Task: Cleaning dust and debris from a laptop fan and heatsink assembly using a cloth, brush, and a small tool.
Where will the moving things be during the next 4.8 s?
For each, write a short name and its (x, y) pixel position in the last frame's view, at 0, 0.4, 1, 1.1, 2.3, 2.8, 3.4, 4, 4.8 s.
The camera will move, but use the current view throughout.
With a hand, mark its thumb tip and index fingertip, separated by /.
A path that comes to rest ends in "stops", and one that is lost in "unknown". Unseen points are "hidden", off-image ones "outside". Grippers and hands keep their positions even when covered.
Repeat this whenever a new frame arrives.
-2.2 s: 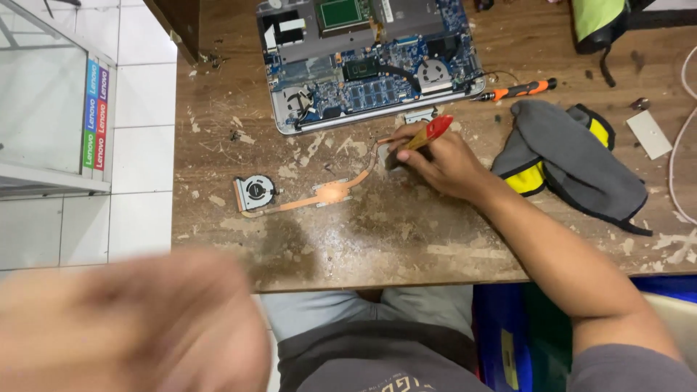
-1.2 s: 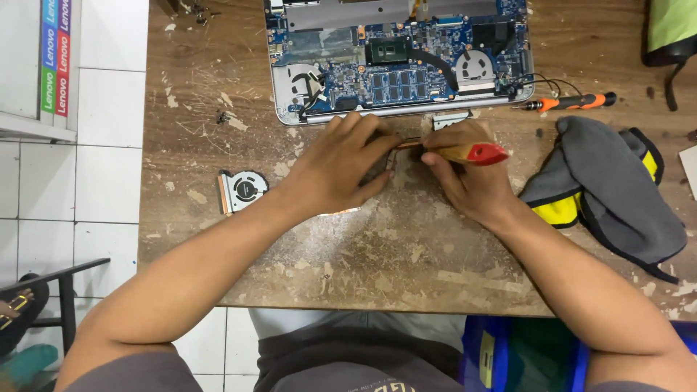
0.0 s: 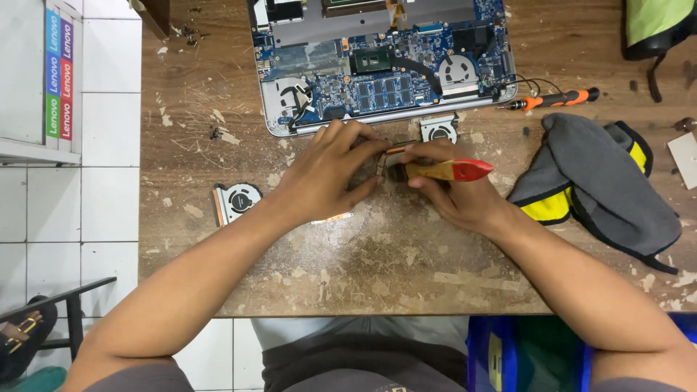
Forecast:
wooden brush with red-tipped handle: (440, 171) (444, 158) (463, 155) (456, 159) (441, 171) (457, 142) (464, 185) (449, 187) (397, 175)
heatsink assembly with heat pipe and attached fan: (328, 218) (329, 217) (330, 218) (330, 220) (326, 221) (310, 206) (304, 204) (291, 205) (291, 192)
left hand: (378, 180)/(383, 152) (379, 178)/(383, 151) (379, 181)/(383, 152) (378, 184)/(384, 153) (372, 193)/(383, 132) (357, 193)/(388, 143) (384, 193)/(374, 149) (380, 193)/(368, 155) (380, 177)/(378, 177)
right hand: (412, 178)/(409, 154) (409, 165)/(417, 154) (424, 153)/(438, 149) (419, 159)/(432, 153) (414, 168)/(424, 167) (451, 157)/(468, 146) (472, 191)/(466, 179) (464, 193)/(465, 176) (437, 167)/(444, 118)

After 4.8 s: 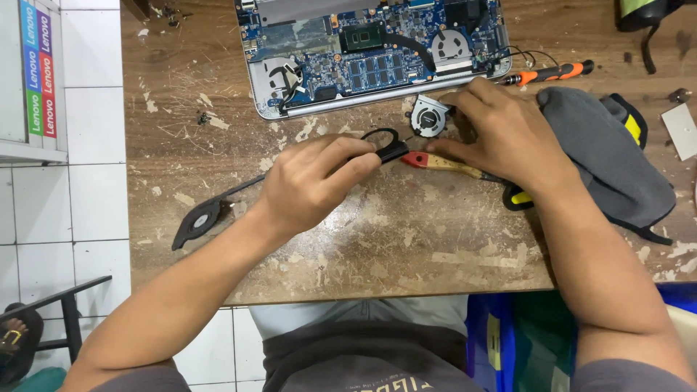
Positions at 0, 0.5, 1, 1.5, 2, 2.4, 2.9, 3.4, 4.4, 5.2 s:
heatsink assembly with heat pipe and attached fan: (285, 177) (284, 164) (281, 162) (288, 173) (289, 173) (288, 172) (282, 173) stops
small silver and black laptop fan: (429, 118) (419, 139) (390, 175) (384, 176) (385, 176) (384, 174) (383, 168) (381, 170) (380, 178) (379, 177)
left hand: (375, 158)/(374, 158) (361, 158)/(366, 148) (360, 168)/(372, 147) (375, 193)/(388, 169) (380, 209)/(387, 166) (378, 207)/(384, 163) (376, 205)/(377, 151) (377, 206)/(383, 149) (378, 215)/(382, 164) (375, 215)/(375, 170)
right hand: (433, 148)/(439, 96) (431, 144)/(439, 140) (410, 179)/(423, 180) (412, 204)/(422, 170) (413, 194)/(394, 156) (408, 201)/(393, 154) (416, 191)/(395, 149) (414, 185)/(394, 147) (407, 173)/(395, 156) (404, 181)/(394, 161)

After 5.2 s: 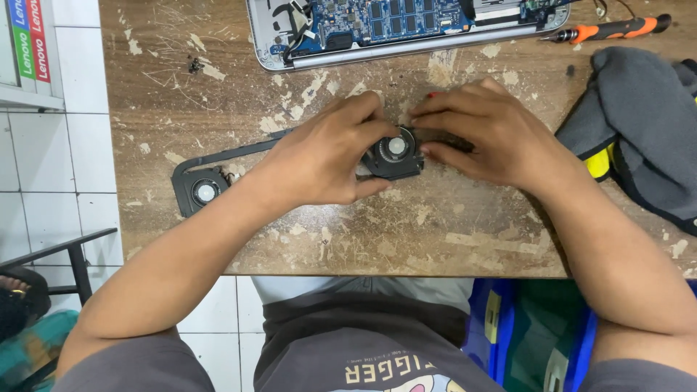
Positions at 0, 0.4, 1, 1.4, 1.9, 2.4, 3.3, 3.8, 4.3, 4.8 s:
orange and black screwdriver: (611, 29) (611, 29) (611, 29) (611, 29) (599, 29) (602, 56) (464, 134) (504, 75) (470, 93) (487, 113)
left hand: (388, 189)/(392, 138) (391, 189)/(397, 132) (385, 188)/(388, 128) (385, 186)/(389, 120) (387, 179)/(393, 113) (390, 180)/(398, 115) (396, 179)/(392, 116) (396, 178)/(386, 120) (395, 170)/(388, 117) (389, 113)/(392, 84)
right hand: (424, 153)/(414, 128) (423, 149)/(418, 129) (421, 144)/(420, 134) (420, 138)/(420, 128) (577, 43)/(598, 49) (592, 56)/(578, 56) (462, 112)/(437, 117) (454, 97)/(436, 86) (434, 95)/(429, 70) (444, 115)/(447, 92)

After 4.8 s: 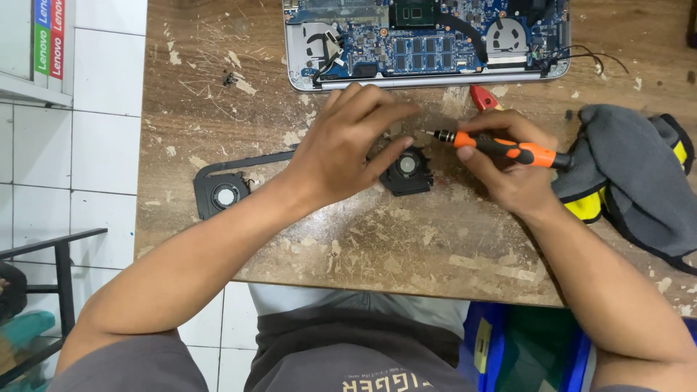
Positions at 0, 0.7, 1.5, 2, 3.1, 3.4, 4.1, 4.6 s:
heatsink assembly with heat pipe and attached fan: (296, 154) (296, 154) (296, 154) (296, 154) (317, 153) stops
orange and black screwdriver: (501, 148) (512, 160) (517, 162) (516, 159) (546, 103) (513, 99) (485, 116) (472, 118)
left hand: (410, 140)/(415, 114) (420, 155)/(424, 152) (420, 161)/(421, 154) (420, 161)/(419, 153) (409, 197)/(404, 168) (409, 193)/(401, 174) (408, 185)/(400, 178) (392, 177)/(403, 173)
right hand: (458, 146)/(462, 125) (465, 166)/(472, 145) (467, 166)/(473, 147) (466, 163)/(473, 146) (489, 114)/(558, 75) (467, 123)/(587, 75) (443, 136)/(527, 90) (435, 140)/(507, 97)

